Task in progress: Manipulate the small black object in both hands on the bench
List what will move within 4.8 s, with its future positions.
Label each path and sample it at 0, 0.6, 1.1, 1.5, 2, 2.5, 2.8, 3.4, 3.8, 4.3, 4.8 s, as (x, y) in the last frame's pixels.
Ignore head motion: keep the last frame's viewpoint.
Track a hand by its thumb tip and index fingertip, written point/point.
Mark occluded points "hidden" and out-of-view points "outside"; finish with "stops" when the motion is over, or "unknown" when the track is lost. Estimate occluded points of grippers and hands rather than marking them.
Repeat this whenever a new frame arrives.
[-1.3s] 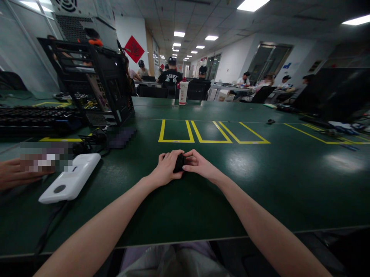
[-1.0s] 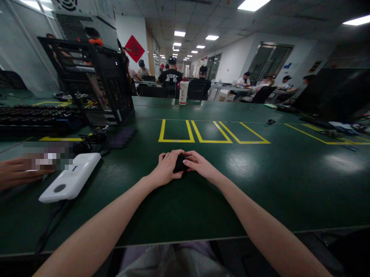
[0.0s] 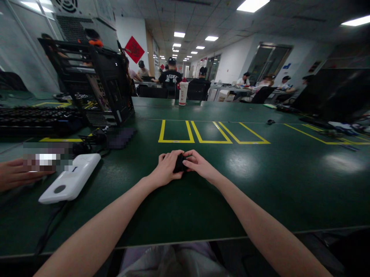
right hand: (184, 162)/(183, 157) (184, 165)/(183, 157) (184, 163)/(185, 157) (184, 166)/(185, 158) (184, 171)/(185, 158) (185, 169)/(185, 157) (186, 167)/(187, 156) (182, 165)/(183, 159) (185, 159)/(184, 160) (184, 163)/(183, 161) (185, 158)/(182, 160)

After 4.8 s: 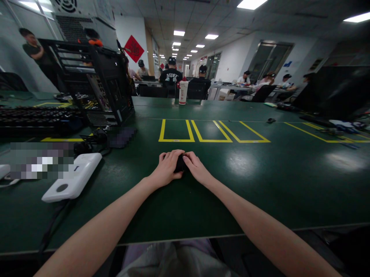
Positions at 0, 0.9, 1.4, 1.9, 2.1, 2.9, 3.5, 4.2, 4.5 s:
right hand: (185, 157)/(182, 159) (184, 159)/(182, 159) (184, 160)/(183, 157) (185, 161)/(183, 160) (184, 160)/(182, 156) (183, 166)/(183, 160) (183, 166)/(183, 160) (184, 161)/(184, 160) (183, 162)/(183, 158)

